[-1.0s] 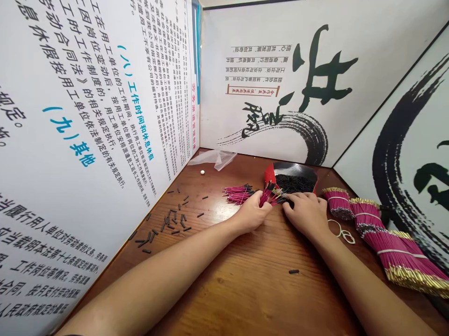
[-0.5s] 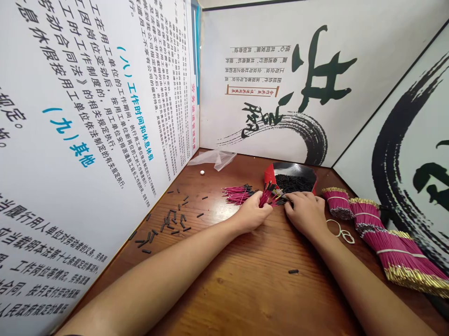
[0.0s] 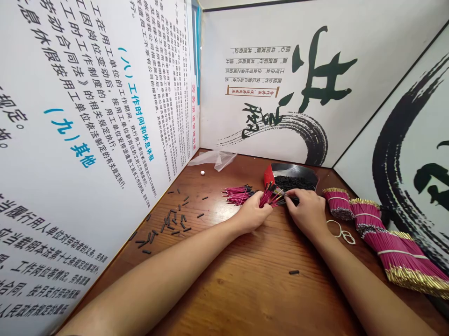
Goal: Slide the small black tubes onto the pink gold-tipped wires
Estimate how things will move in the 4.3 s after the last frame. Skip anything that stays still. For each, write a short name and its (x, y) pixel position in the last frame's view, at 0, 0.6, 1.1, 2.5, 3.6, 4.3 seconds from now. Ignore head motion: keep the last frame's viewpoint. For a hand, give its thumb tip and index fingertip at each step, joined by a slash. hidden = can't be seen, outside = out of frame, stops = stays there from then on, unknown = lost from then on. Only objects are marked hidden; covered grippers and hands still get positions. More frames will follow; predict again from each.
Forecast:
right hand: (286, 196)/(285, 197) (292, 191)/(286, 190) (291, 192)/(284, 189) (295, 194)/(287, 195) (277, 194)/(282, 190) (276, 195)/(280, 192)

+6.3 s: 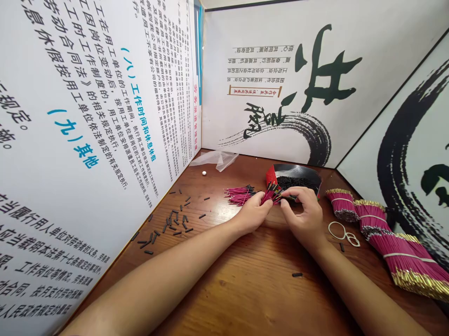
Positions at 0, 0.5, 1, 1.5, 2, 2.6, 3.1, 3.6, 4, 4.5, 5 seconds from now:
bunch of pink gold-tipped wires: (270, 196) (269, 196) (269, 197) (269, 197) (268, 196) (266, 195) (262, 193) (261, 193) (261, 192) (262, 194) (263, 195)

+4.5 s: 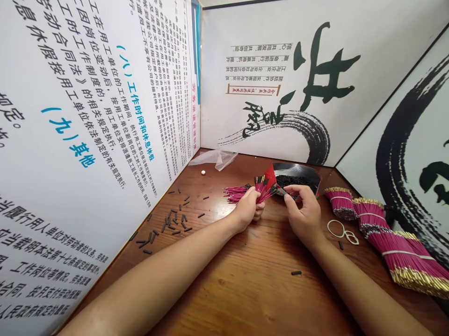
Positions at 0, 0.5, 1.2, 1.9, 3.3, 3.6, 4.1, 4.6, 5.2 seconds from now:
handful of small black tubes: (295, 197) (289, 198) (285, 194) (282, 194) stops
left hand: (261, 195)/(257, 196) (263, 198)/(258, 196) (268, 195)/(264, 198) (275, 192)/(270, 197) unknown
right hand: (287, 195)/(284, 191) (282, 198)/(278, 194) (282, 197)/(279, 185) stops

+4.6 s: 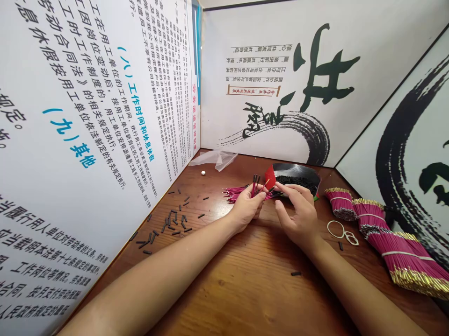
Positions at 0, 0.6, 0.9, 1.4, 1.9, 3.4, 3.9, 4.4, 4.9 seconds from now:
bunch of pink gold-tipped wires: (260, 193) (260, 193) (260, 193) (264, 191) (267, 193) (267, 197) stops
handful of small black tubes: (280, 194) (281, 194) (285, 194) (288, 201) (288, 203) (288, 202) (288, 201) (298, 196) (294, 196)
left hand: (270, 191)/(266, 192) (266, 192)/(268, 190) (266, 191)/(262, 194) (268, 191)/(264, 198) (269, 194)/(268, 200) (270, 198)/(263, 198) (271, 200)/(263, 199) (272, 199)/(265, 199) (274, 203)/(271, 203)
right hand: (279, 201)/(275, 184) (280, 200)/(275, 186) (284, 197)/(281, 184) (285, 199)/(284, 198) (286, 201)/(286, 203) (285, 202)/(284, 199) (285, 201)/(286, 193) (294, 192)/(289, 184) (289, 191)/(283, 188)

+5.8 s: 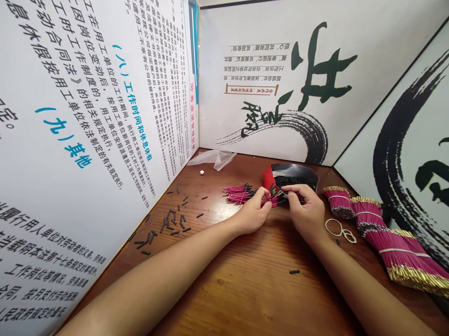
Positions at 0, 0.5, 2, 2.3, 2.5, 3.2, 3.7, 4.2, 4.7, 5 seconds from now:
right hand: (290, 191)/(281, 190) (289, 191)/(283, 188) (276, 194)/(277, 189) (278, 193)/(278, 186) (292, 189)/(288, 184) (289, 199)/(282, 199) (287, 196)/(283, 191) (286, 195)/(283, 194) (304, 185)/(297, 187) (301, 187)/(298, 185)

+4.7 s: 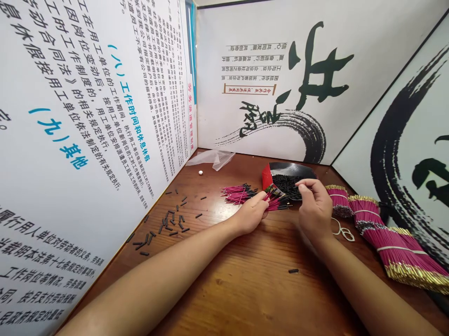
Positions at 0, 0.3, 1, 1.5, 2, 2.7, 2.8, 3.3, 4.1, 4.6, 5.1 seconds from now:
right hand: (301, 185)/(296, 187) (299, 186)/(296, 184) (287, 195)/(286, 197) (290, 195)/(287, 193) (291, 194)/(288, 187) (289, 186)/(286, 181) (287, 185)/(285, 181) (282, 185)/(281, 183) (274, 191)/(277, 181) stops

